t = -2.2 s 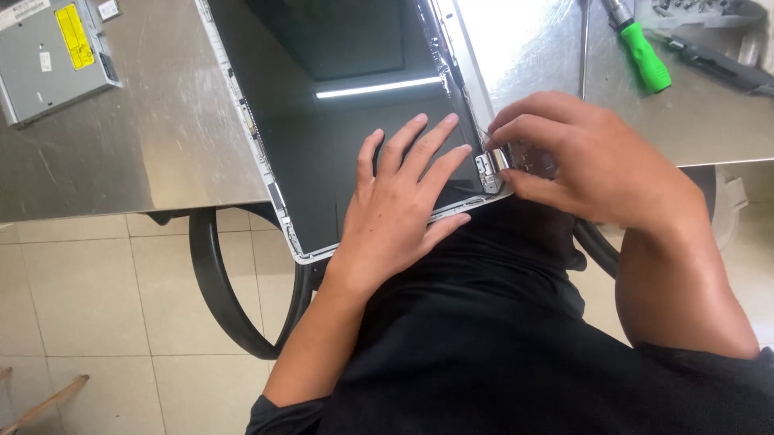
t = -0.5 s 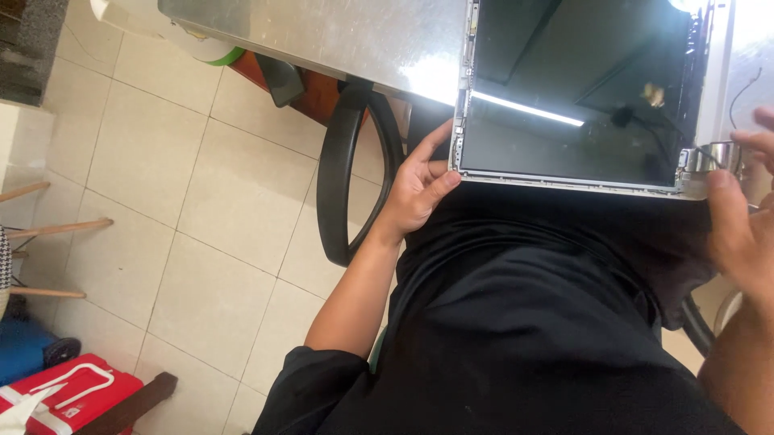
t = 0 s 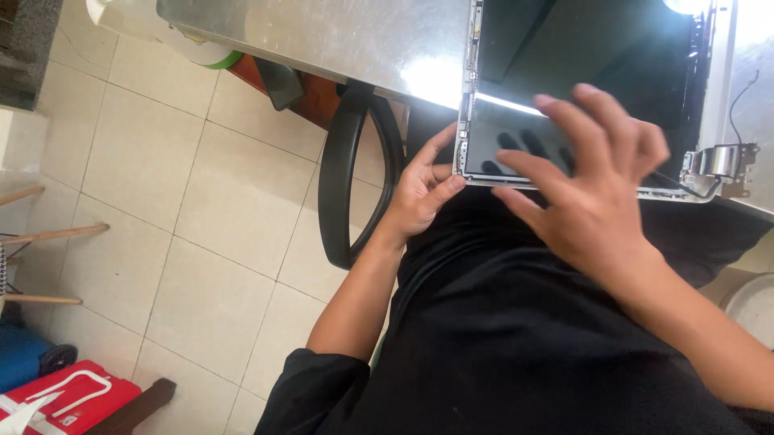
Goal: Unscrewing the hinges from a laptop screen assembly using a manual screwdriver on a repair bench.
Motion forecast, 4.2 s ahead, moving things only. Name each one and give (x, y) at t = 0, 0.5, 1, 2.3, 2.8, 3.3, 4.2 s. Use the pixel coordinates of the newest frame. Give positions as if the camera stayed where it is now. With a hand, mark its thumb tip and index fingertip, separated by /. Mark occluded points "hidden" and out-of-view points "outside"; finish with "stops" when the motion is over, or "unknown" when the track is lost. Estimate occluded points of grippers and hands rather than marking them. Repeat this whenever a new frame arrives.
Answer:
laptop screen assembly: (595, 60) (596, 28) (597, 37) (621, 36) (620, 47) (627, 47) (601, 75)
left hand: (462, 179)/(458, 125) (465, 175)/(459, 124) (459, 171)/(462, 154) (483, 170)/(470, 148) (505, 173)/(478, 141) (504, 179)/(479, 151) (472, 164)/(469, 128)
right hand: (495, 180)/(509, 155) (477, 166)/(478, 164) (478, 170)/(486, 178) (521, 172)/(517, 180) (680, 183)/(715, 200) (734, 180)/outside (690, 179)/(745, 138)

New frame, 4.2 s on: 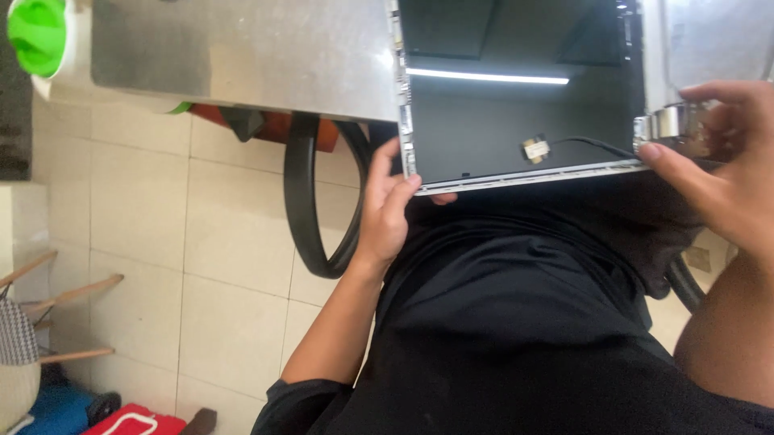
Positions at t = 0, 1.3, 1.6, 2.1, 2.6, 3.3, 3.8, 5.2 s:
laptop screen assembly: (526, 60) (525, 6) outside (518, 2) (484, 28) (451, 45) (432, 84) (498, 114)
left hand: (416, 175)/(409, 138) (408, 164)/(414, 178) (406, 169)/(425, 177) (467, 181)/(501, 193) (424, 188)/(411, 157) (396, 189)/(390, 153) (276, 200)/(282, 167) (304, 185)/(322, 163)
right hand: (643, 147)/(689, 95) (661, 128)/(680, 104) (659, 126)/(676, 101) (654, 126)/(671, 105) (559, 211)/(570, 192) (547, 211)/(548, 167) outside (761, 171)/(751, 155)

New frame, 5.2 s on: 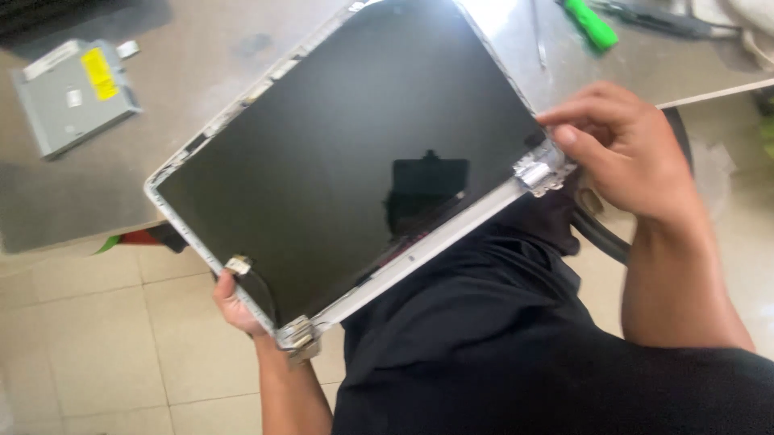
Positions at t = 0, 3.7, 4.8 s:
laptop screen assembly: (357, 157) (391, 99) (355, 103)
left hand: (226, 274)/(236, 248) (260, 169)/(222, 130) (227, 124)/(204, 99)
right hand: (553, 132)/(543, 122) (563, 37)/(560, 44) (521, 37)/(518, 30)

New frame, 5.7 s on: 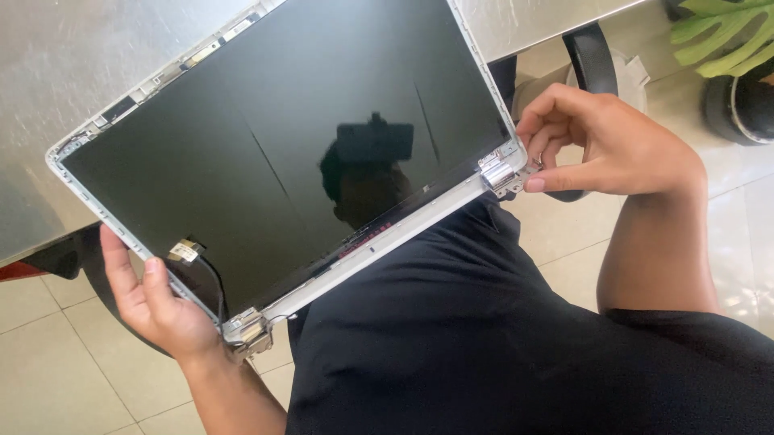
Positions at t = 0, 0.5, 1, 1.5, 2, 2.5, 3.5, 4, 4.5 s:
laptop screen assembly: (290, 151) (299, 154) (299, 149) (319, 156) (328, 150) (329, 151) (312, 152) (313, 154) (304, 159)
left hand: (153, 260)/(106, 231) (147, 252)/(115, 238) (142, 248)/(95, 219) (173, 260)/(128, 227) (440, 228)/(434, 218) (469, 185)/(482, 176) (492, 192)/(485, 169) stops
right hand: (530, 192)/(525, 141) (522, 177)/(531, 140) (526, 172)/(542, 133) (531, 166)/(535, 149) (513, 178)/(514, 161) (522, 166)/(519, 173) (534, 198)/(523, 158) (518, 149)/(511, 152) (509, 160)/(503, 151)

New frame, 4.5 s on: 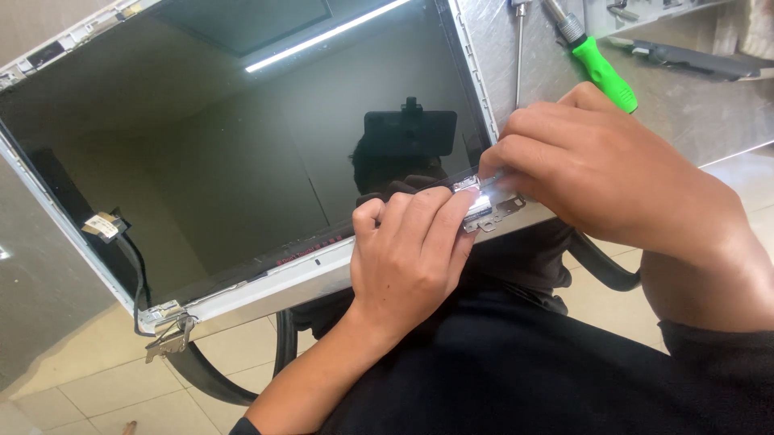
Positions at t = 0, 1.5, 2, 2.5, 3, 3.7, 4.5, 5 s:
laptop screen assembly: (239, 133) (237, 139) (244, 138) (246, 137) (239, 137) (241, 140) (254, 133) (253, 153)
blue-handled screwdriver: (520, 30) (620, 44) (703, 166) (526, 178) (750, 290) (758, 308) (744, 266) (701, 167)
left hand: (463, 215)/(465, 193) (455, 214)/(469, 191) (462, 216)/(470, 194) (467, 216)/(468, 188) (444, 202)/(470, 193) (448, 210)/(465, 199) (444, 218)/(465, 199) (336, 221)/(336, 204)
right hand: (499, 181)/(495, 169) (537, 148)/(537, 140) (578, 140)/(556, 154) (598, 189)/(561, 181) (601, 217)/(566, 200) (597, 228)/(568, 217) (547, 197)/(537, 179) (539, 107)/(524, 90)

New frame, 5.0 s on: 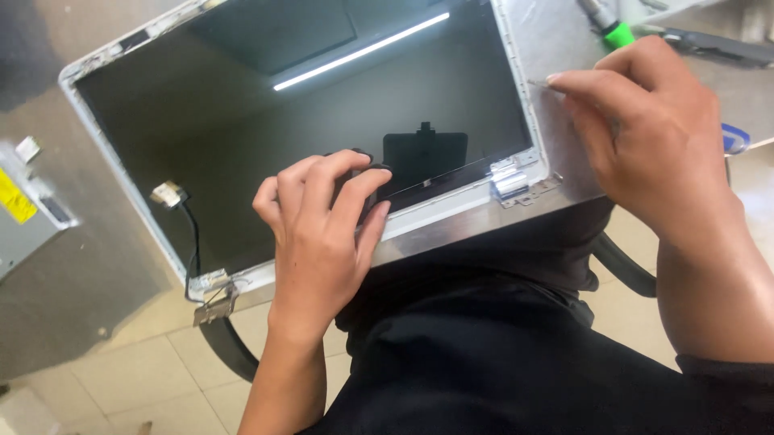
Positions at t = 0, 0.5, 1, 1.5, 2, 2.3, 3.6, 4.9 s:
laptop screen assembly: (308, 127) (305, 119) (302, 121) (298, 120) (296, 122) (293, 122) (292, 125) (298, 128)
blue-handled screwdriver: (732, 138) (636, 81) stops
left hand: (377, 195)/(380, 176) (449, 187)/(455, 187) (445, 175)/(459, 193) (445, 176)/(464, 184) (448, 176)/(461, 187) (439, 175)/(457, 187) (504, 198)/(484, 188) (492, 194)/(481, 196)
right hand: (570, 94)/(555, 78) (528, 200)/(522, 136) (514, 197)/(511, 182) (500, 214)/(515, 191) (542, 172)/(501, 189) (529, 160)/(521, 189) (526, 215)/(548, 192) (523, 198)/(531, 166)

